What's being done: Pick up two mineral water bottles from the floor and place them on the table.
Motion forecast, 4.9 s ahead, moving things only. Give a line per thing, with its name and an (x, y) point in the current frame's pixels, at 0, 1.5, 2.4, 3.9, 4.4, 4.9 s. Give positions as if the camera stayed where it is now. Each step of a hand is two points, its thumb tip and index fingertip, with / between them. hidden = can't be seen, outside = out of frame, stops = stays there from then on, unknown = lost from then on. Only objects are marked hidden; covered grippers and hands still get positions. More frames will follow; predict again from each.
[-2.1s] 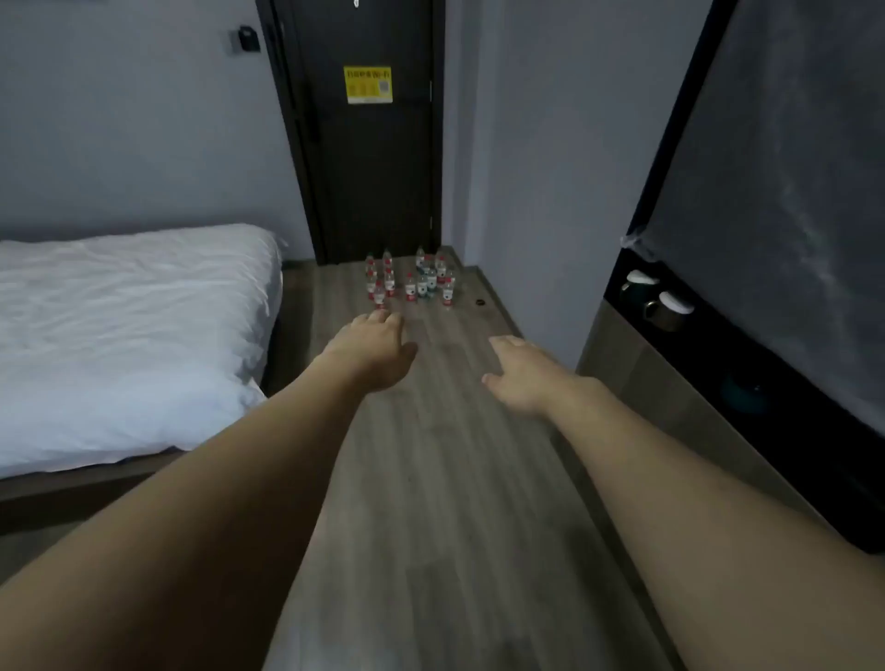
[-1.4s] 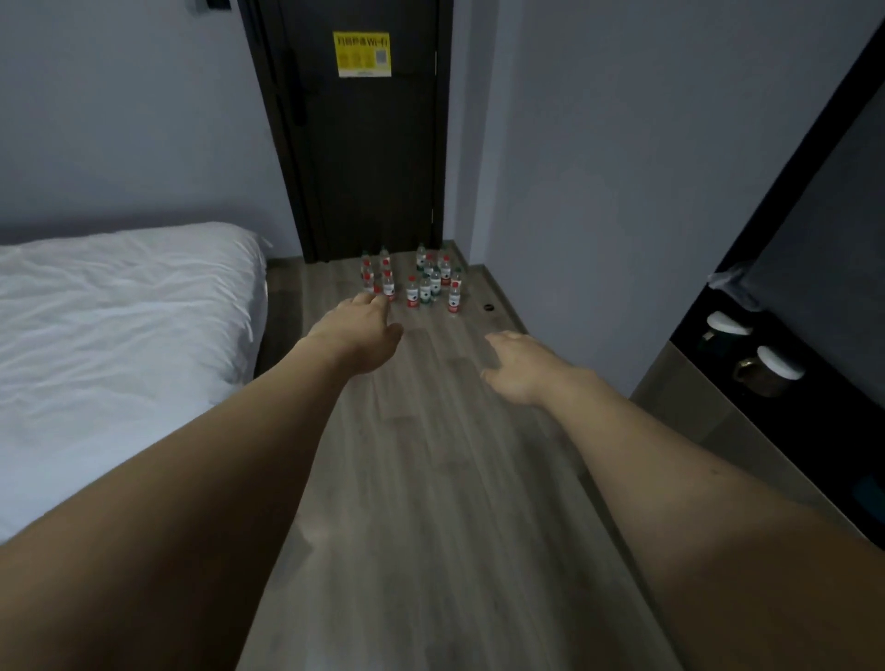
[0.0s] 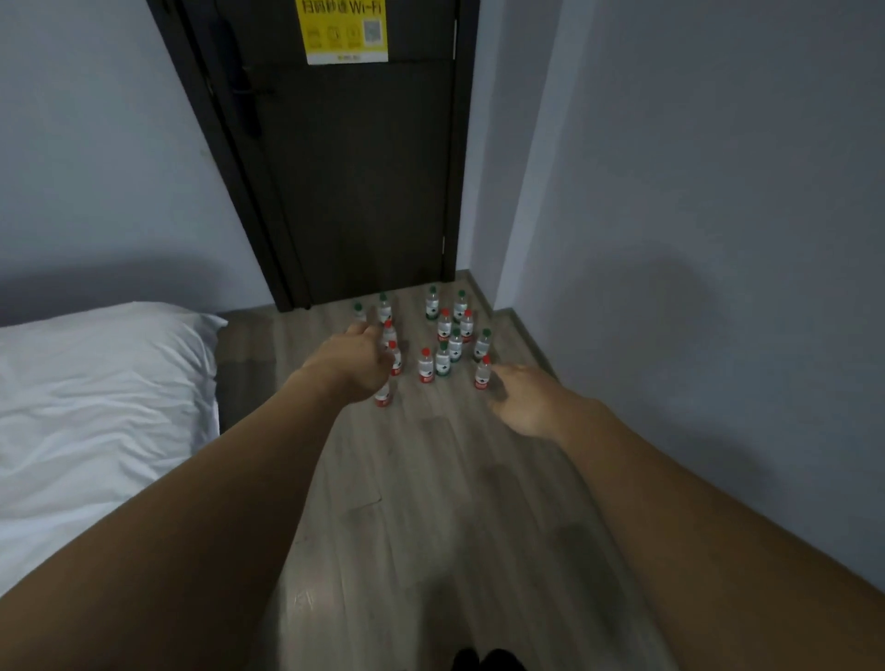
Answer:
red-capped water bottle: (382, 394) (382, 394) (384, 387) (498, 186) (572, 225) (656, 395)
red-capped water bottle: (426, 365) (426, 365) (420, 368) (529, 236) (584, 294) (631, 502)
left hand: (390, 350)/(378, 322) (384, 351)/(379, 345) (386, 371)/(382, 368) (520, 156)/(508, 157) (604, 193)/(597, 191) (726, 371)/(712, 358)
right hand: (489, 398)/(481, 371) (418, 340)/(422, 330) (418, 359)/(421, 356) (537, 202)/(543, 199) (601, 258)/(611, 254) (671, 474)/(677, 477)

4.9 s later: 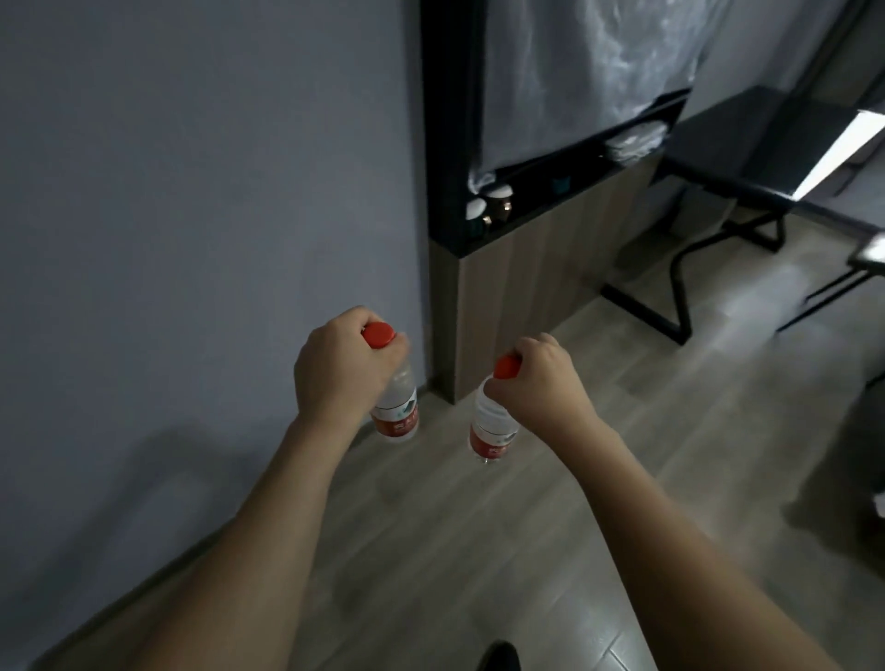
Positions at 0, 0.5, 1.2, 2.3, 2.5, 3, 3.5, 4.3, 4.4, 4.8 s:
red-capped water bottle: (394, 397) (653, 337) (797, 225) outside outside outside outside outside outside outside
red-capped water bottle: (495, 418) (729, 390) (861, 267) outside outside outside outside outside outside outside
left hand: (400, 333)/(383, 343) (671, 283)/(650, 288) (826, 193)/(808, 195) outside outside outside outside outside outside outside
right hand: (494, 383)/(507, 376) (722, 352)/(738, 345) (876, 246)/outside outside outside outside outside outside outside outside

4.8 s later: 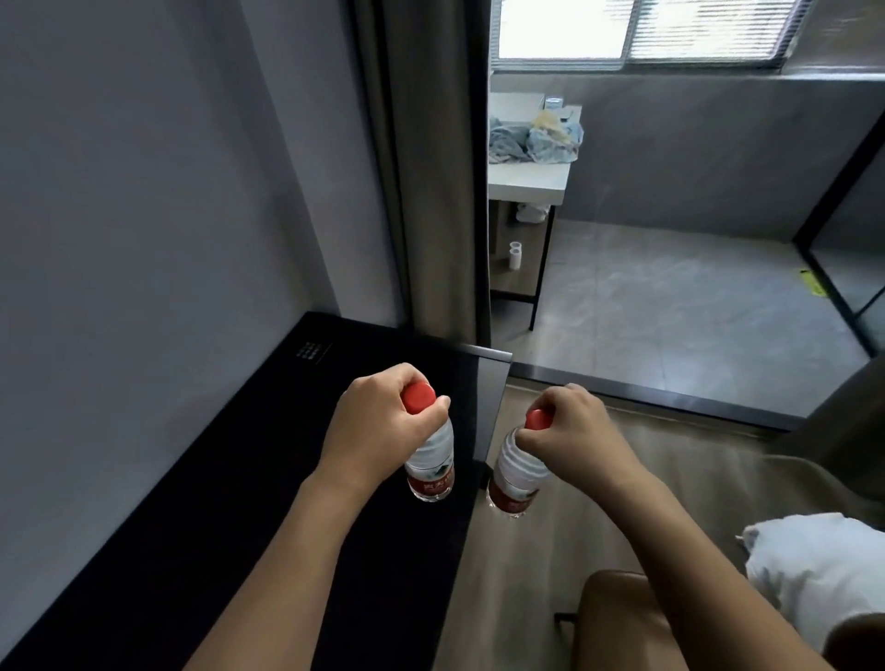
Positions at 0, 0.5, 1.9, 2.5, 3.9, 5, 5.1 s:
red-capped water bottle: (429, 450) (448, 331) (315, 296) (275, 325) (266, 345) hidden hidden
red-capped water bottle: (519, 469) (507, 354) (345, 296) (293, 308) (288, 315) hidden hidden
left hand: (447, 397)/(431, 402) (453, 308)/(440, 313) (296, 300)/(287, 311) (263, 331)/(251, 338) (96, 595)/(23, 631) unknown
right hand: (521, 429)/(530, 420) (501, 330)/(507, 323) (331, 303)/(328, 297) (280, 314)/(276, 309) (159, 501)/(97, 484) unknown

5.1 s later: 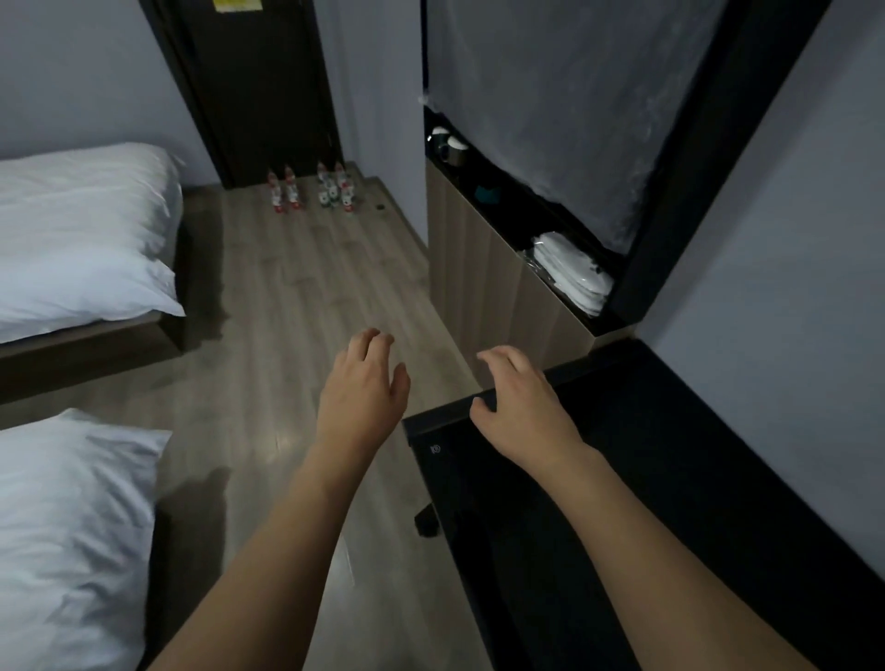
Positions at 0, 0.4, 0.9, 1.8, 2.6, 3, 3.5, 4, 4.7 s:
left hand: (401, 365)/(386, 339) (371, 323)/(358, 302) (290, 255)/(281, 240) (231, 155)/(224, 145) (214, 109)/(210, 103) (219, 91)/(216, 88) (210, 66)/(207, 63) (229, 54)/(228, 52) (243, 41)/(243, 40)
right hand: (475, 396)/(478, 349) (447, 345)/(449, 307) (337, 269)/(343, 242) (278, 173)/(284, 156) (249, 123)/(256, 113) (254, 101)/(259, 93) (243, 75)/(247, 68) (255, 65)/(259, 59) (266, 48)/(270, 44)

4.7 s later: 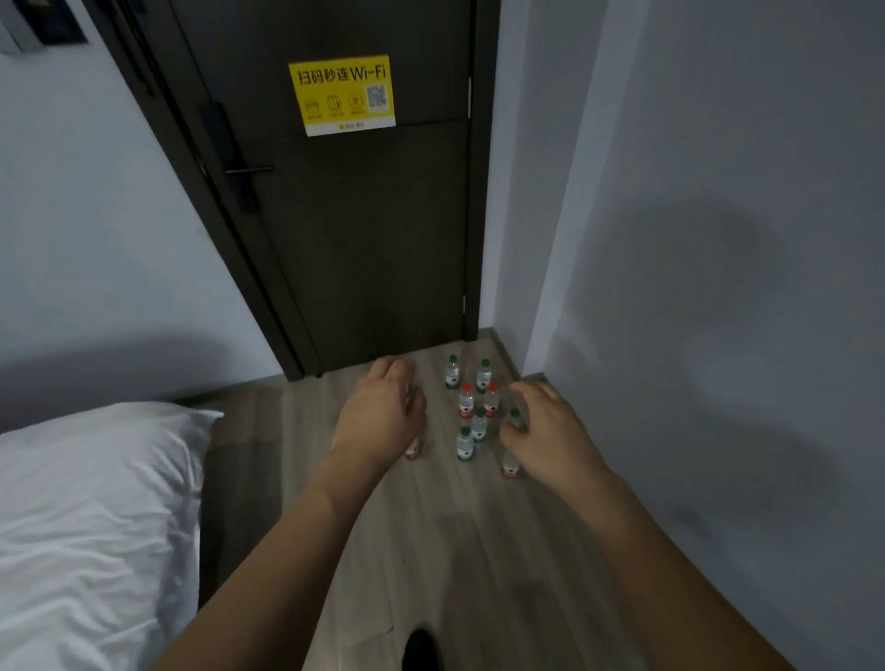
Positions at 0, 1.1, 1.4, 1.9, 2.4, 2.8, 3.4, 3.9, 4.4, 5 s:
green-capped water bottle: (465, 444) (465, 444) (465, 444) (467, 444) (468, 447) (471, 439) (489, 297) (505, 272) (556, 277) (718, 394)
red-capped water bottle: (510, 463) (510, 463) (510, 463) (509, 460) (509, 459) (501, 446) (535, 309) (559, 295) (603, 316) (751, 488)
left hand: (418, 386)/(412, 364) (461, 355)/(459, 345) (466, 415)/(465, 407) (468, 430)/(467, 420) (471, 434)/(466, 428) (475, 427)/(470, 421) (496, 263)/(488, 257) (520, 222)/(512, 220) (580, 231)/(571, 226) (772, 353)/(761, 342)
right hand: (504, 420)/(508, 383) (498, 363)/(500, 359) (496, 426)/(505, 419) (503, 444)/(514, 435) (507, 443)/(515, 440) (501, 433)/(507, 432) (535, 278)/(547, 278) (565, 247)/(581, 252) (621, 268)/(637, 276) (817, 436)/(842, 465)

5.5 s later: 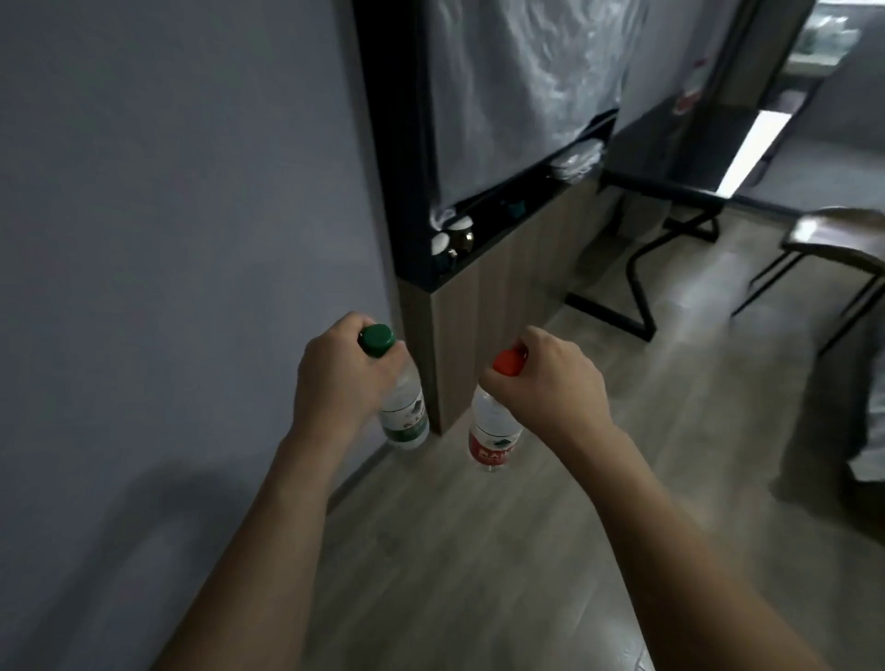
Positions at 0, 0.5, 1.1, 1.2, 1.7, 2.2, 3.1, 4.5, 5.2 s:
green-capped water bottle: (400, 398) (625, 358) (699, 278) (709, 260) (746, 212) (780, 147) (804, 93) (814, 53) (773, 49)
red-capped water bottle: (495, 419) (736, 401) (774, 309) (781, 286) (807, 240) (838, 171) (845, 112) (835, 70) (789, 62)
left hand: (399, 343)/(383, 350) (635, 311)/(620, 311) (718, 247)/(706, 243) (729, 229)/(716, 226) (766, 185)/(755, 183) (794, 125)/(784, 123) (820, 73)/(812, 73) (818, 44)/(814, 42) (776, 41)/(772, 40)
right hand: (490, 372)/(517, 368) (735, 352)/(759, 351) (790, 270)/(807, 274) (797, 249)/(813, 252) (819, 209)/(834, 214) (842, 146)/(850, 148) (852, 93)/(858, 97) (836, 58)/(839, 60) (789, 51)/(790, 52)

